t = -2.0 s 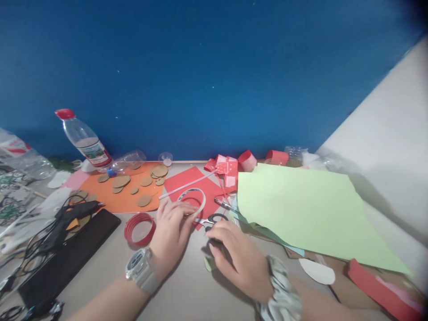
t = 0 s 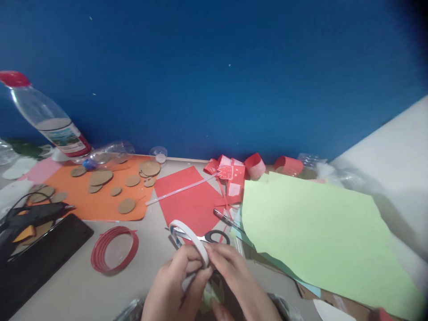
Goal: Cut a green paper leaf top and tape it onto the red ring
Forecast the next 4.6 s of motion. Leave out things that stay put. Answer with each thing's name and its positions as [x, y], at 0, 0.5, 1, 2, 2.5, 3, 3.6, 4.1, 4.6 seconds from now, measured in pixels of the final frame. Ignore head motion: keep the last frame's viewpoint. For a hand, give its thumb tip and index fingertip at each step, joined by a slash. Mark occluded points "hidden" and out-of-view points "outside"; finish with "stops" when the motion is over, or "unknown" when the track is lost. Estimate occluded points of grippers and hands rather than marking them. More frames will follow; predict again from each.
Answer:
white tape roll: [189, 245] [195, 241] [210, 255] hidden hidden [177, 232] [206, 247] [189, 234] [194, 235]
black-handled scissors: [203, 238] [203, 238] [203, 238] [207, 246] [220, 246] [228, 237] [234, 240] [222, 248] [221, 244]
left hand: [208, 267]/[210, 264] [200, 267]/[208, 257] [217, 295]/[225, 292] unknown
right hand: [219, 296]/[203, 246] [210, 273]/[200, 249] [234, 284]/[229, 278] [223, 264]/[212, 249] [233, 263]/[235, 267] [238, 257]/[241, 262] [235, 250]/[234, 248] [229, 288]/[228, 250] [229, 284]/[226, 247]

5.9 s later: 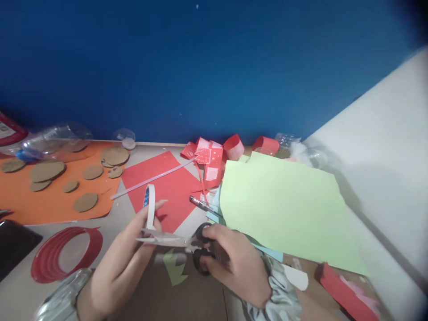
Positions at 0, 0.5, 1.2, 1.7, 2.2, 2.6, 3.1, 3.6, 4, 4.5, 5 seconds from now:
white tape roll: [150, 210] [143, 212] [162, 218] [168, 234] [176, 239] [179, 239] [180, 238] [182, 237] [183, 239] [179, 234] [180, 236]
black-handled scissors: [187, 243] [192, 243] [199, 245] [212, 264] [225, 265] [223, 268] [223, 270] [225, 274] [219, 278] [220, 290] [248, 278]
left hand: [158, 230]/[160, 203] [153, 231]/[162, 234] [166, 241]/[167, 254] [166, 263]/[165, 279] [178, 282]/[187, 279] [181, 281]/[190, 277] [183, 280]/[190, 278] [184, 280]/[198, 266] [182, 282]/[193, 276] [184, 278]/[192, 260] [187, 276]/[193, 261]

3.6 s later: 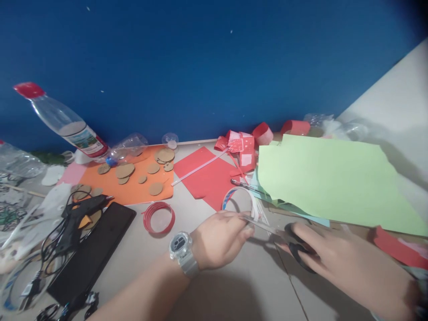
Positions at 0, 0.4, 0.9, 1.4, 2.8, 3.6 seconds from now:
white tape roll: [239, 204] [240, 205] [236, 202] [237, 204] [237, 204] [215, 191]
black-handled scissors: [278, 234] [274, 235] [278, 243] [304, 226] [310, 211] hidden
left hand: [250, 230]/[256, 224] [248, 233]/[254, 230] [249, 230]/[250, 220] [251, 228]/[251, 221] [254, 230]/[248, 222] [248, 220]/[246, 208]
right hand: [300, 240]/[299, 245] [289, 240]/[289, 241] [288, 252]/[288, 246] [283, 237]/[285, 240] [278, 223]/[284, 238] unknown

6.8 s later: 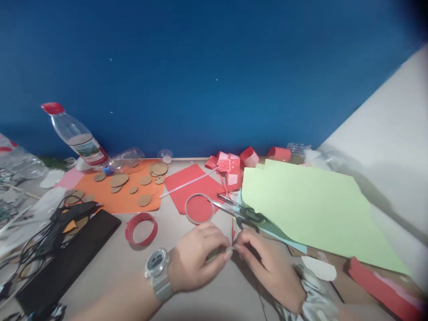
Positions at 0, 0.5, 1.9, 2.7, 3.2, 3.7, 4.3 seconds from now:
small green paper leaf cutout: [213, 257] [213, 257] [228, 254] [221, 248] [222, 253] stops
small piece of white tape: [231, 249] [236, 241] [231, 243] [223, 259] hidden hidden hidden
left hand: [228, 252]/[232, 255] [216, 314]/[223, 257] [218, 312]/[225, 259] [216, 296]/[217, 249] [223, 320]/[223, 248] [219, 313]/[223, 249] [218, 309]/[222, 250]
right hand: [239, 244]/[242, 256] [245, 236]/[244, 247] [238, 239]/[237, 243] [231, 249]/[233, 261] [230, 249]/[233, 260] [225, 250]/[228, 260] [225, 251]/[228, 260]

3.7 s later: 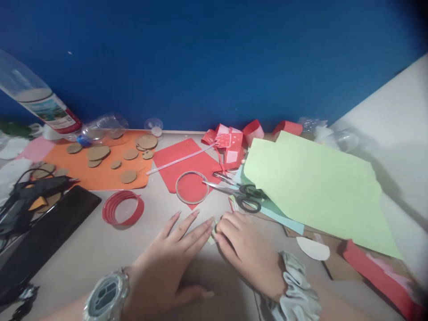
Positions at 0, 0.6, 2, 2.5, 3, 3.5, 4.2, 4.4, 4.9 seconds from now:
small green paper leaf cutout: [214, 233] [213, 234] [211, 234] [214, 233] [214, 235] [216, 234] [222, 240] [228, 241] [230, 222]
left hand: [208, 291]/[215, 230] [207, 287]/[215, 230] [205, 268]/[212, 244] [203, 265]/[212, 245] [202, 266]/[211, 246] [203, 265]/[211, 245] [213, 228]/[212, 225] [228, 210]/[227, 223] [226, 226]/[218, 239]
right hand: [218, 231]/[220, 240] [218, 231]/[220, 240] [216, 234]/[221, 240] [218, 234]/[225, 238] [217, 229]/[225, 236] [223, 223]/[223, 225] [220, 226]/[228, 231] [221, 229]/[229, 233] [238, 215]/[239, 218]

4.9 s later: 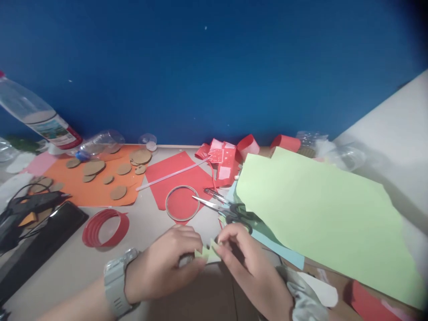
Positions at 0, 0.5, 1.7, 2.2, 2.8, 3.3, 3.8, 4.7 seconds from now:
small green paper leaf cutout: [208, 254] [207, 264] [214, 268] [209, 254] [209, 254] [210, 256] [214, 254] [222, 254]
left hand: [209, 256]/[199, 271] [211, 257]/[199, 288] [208, 255]/[195, 282] [207, 249]/[204, 266] [207, 255]/[206, 265] [208, 256]/[207, 266] [207, 258]/[205, 268] [200, 262]/[212, 272]
right hand: [223, 243]/[223, 247] [216, 269]/[218, 279] [218, 254]/[233, 274] [219, 258]/[217, 269] [217, 259]/[218, 274] [218, 259]/[221, 276] [217, 249]/[220, 251] [226, 248]/[229, 267]

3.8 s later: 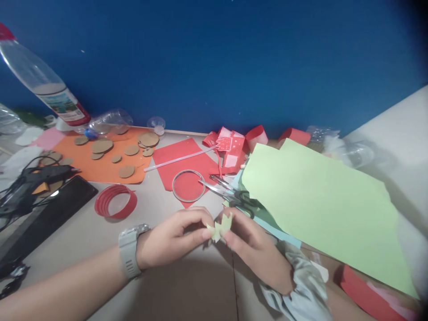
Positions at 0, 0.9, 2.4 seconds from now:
small green paper leaf cutout: [220, 228] [227, 229] [215, 237]
left hand: [214, 230]/[211, 239] [205, 235]/[217, 244] [212, 246]/[214, 252]
right hand: [223, 225]/[224, 227] [231, 223]/[233, 240] [220, 240]/[224, 252]

